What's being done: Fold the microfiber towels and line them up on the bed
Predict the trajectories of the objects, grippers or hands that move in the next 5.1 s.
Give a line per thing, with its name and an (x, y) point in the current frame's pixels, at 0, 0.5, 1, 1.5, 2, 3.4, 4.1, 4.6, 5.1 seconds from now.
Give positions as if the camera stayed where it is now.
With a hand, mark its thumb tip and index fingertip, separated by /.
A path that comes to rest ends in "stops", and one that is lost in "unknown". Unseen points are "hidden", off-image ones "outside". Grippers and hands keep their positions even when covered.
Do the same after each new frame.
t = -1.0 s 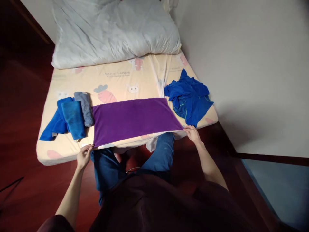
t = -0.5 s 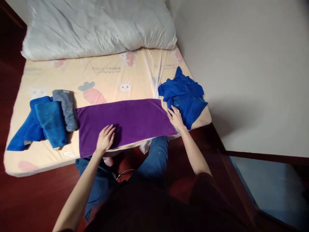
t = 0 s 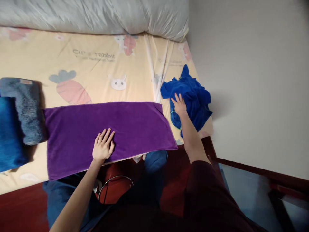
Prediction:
left hand: (113, 142)/(115, 131) (113, 142)/(115, 131) (113, 142)/(115, 131) (113, 142)/(115, 131) (113, 142)/(115, 131) (53, 134)/(45, 124) (67, 112)/(56, 104) (70, 127)/(60, 117) (46, 203)/(40, 187)
right hand: (173, 104)/(171, 98) (158, 106)/(158, 104) (162, 98)/(160, 98) (143, 114)/(142, 104) (154, 104)/(156, 97) (153, 115)/(156, 108) (156, 106)/(160, 99) (156, 107)/(159, 100) (175, 147)/(177, 139)

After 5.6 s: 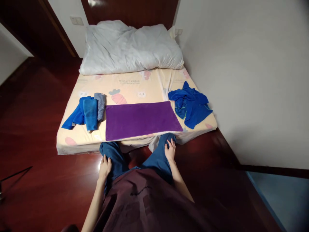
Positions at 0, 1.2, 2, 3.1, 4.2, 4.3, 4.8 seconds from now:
left hand: (109, 157)/(105, 155) (116, 157)/(108, 152) (116, 155)/(109, 151) (141, 105)/(141, 103) (139, 100)/(139, 99) (138, 99)/(139, 99) (138, 92)/(140, 91)
right hand: (167, 144)/(166, 140) (144, 141)/(145, 135) (144, 137)/(145, 132) (143, 135)/(142, 133) (145, 134)/(144, 133) (146, 133)/(145, 133) (149, 134)/(149, 133)

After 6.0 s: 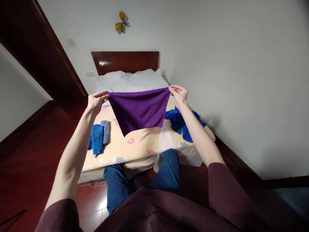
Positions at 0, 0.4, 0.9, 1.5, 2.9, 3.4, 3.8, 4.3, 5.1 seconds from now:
purple microfiber towel: (140, 110) (140, 112) (138, 119) (139, 132) (138, 139) (138, 141) stops
left hand: (110, 96)/(107, 92) (109, 95)/(107, 93) (106, 107)/(102, 105) (112, 117)/(109, 116) (121, 156)/(120, 159) (122, 139)/(123, 138) (124, 130)/(125, 131) (125, 128)/(125, 129) (129, 133)/(127, 129)
right hand: (168, 86)/(169, 86) (169, 87)/(170, 86) (169, 102)/(171, 100) (162, 110)/(165, 109) (158, 148)/(159, 147) (155, 139)/(155, 139) (144, 129)/(144, 127) stops

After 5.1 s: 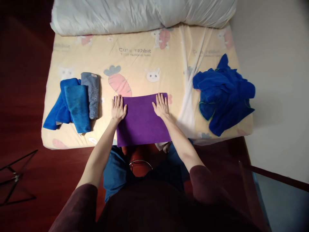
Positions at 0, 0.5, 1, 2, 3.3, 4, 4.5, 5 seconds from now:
left hand: (128, 107)/(124, 98) (122, 129)/(118, 119) (121, 151)/(126, 142) (116, 147)/(121, 143) (116, 135)/(117, 134) (117, 135)/(114, 133) (134, 142)/(135, 132) (128, 136)/(135, 127)
right hand: (153, 103)/(156, 94) (162, 125)/(163, 115) (166, 145)/(162, 139) (170, 142)/(165, 136) (169, 129)/(168, 132) (170, 129)/(169, 126) (153, 139)/(150, 130) (157, 134)/(153, 125)

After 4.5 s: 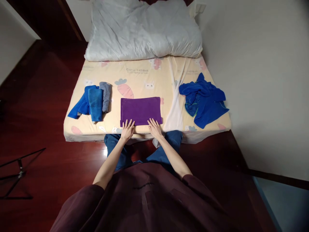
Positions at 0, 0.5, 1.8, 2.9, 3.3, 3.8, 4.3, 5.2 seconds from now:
purple microfiber towel: (141, 111) (141, 111) (140, 118) (140, 114) (140, 114) (140, 114) (140, 114) (140, 121)
left hand: (134, 128)/(136, 122) (130, 125)/(135, 119) (119, 129)/(121, 127) (119, 122)/(119, 126) (122, 123)/(121, 119) (129, 126)/(132, 121) (126, 125)/(131, 119) (122, 134)/(128, 126)
right hand: (149, 126)/(147, 120) (153, 125)/(149, 118) (163, 130)/(158, 125) (160, 120)/(160, 121) (159, 120)/(159, 116) (151, 125)/(148, 120) (156, 124)/(151, 118) (159, 131)/(153, 125)

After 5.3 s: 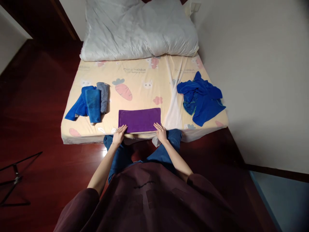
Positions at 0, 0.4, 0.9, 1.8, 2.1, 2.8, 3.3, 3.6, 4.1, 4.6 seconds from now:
left hand: (121, 134)/(128, 126) (119, 132)/(124, 125) (120, 125)/(120, 127) (130, 130)/(131, 124) (133, 130)/(136, 123) (130, 134)/(136, 127) (128, 133)/(134, 127) (124, 125)/(124, 121) (123, 118)/(121, 116) (134, 121)/(134, 116)
right hand: (158, 131)/(152, 124) (160, 129)/(154, 123) (158, 122)/(158, 122) (154, 126)/(153, 119) (150, 128)/(147, 122) (154, 131)/(148, 125) (156, 130)/(151, 124) (157, 122)/(157, 119) (157, 115)/(158, 115) (150, 118)/(149, 112)

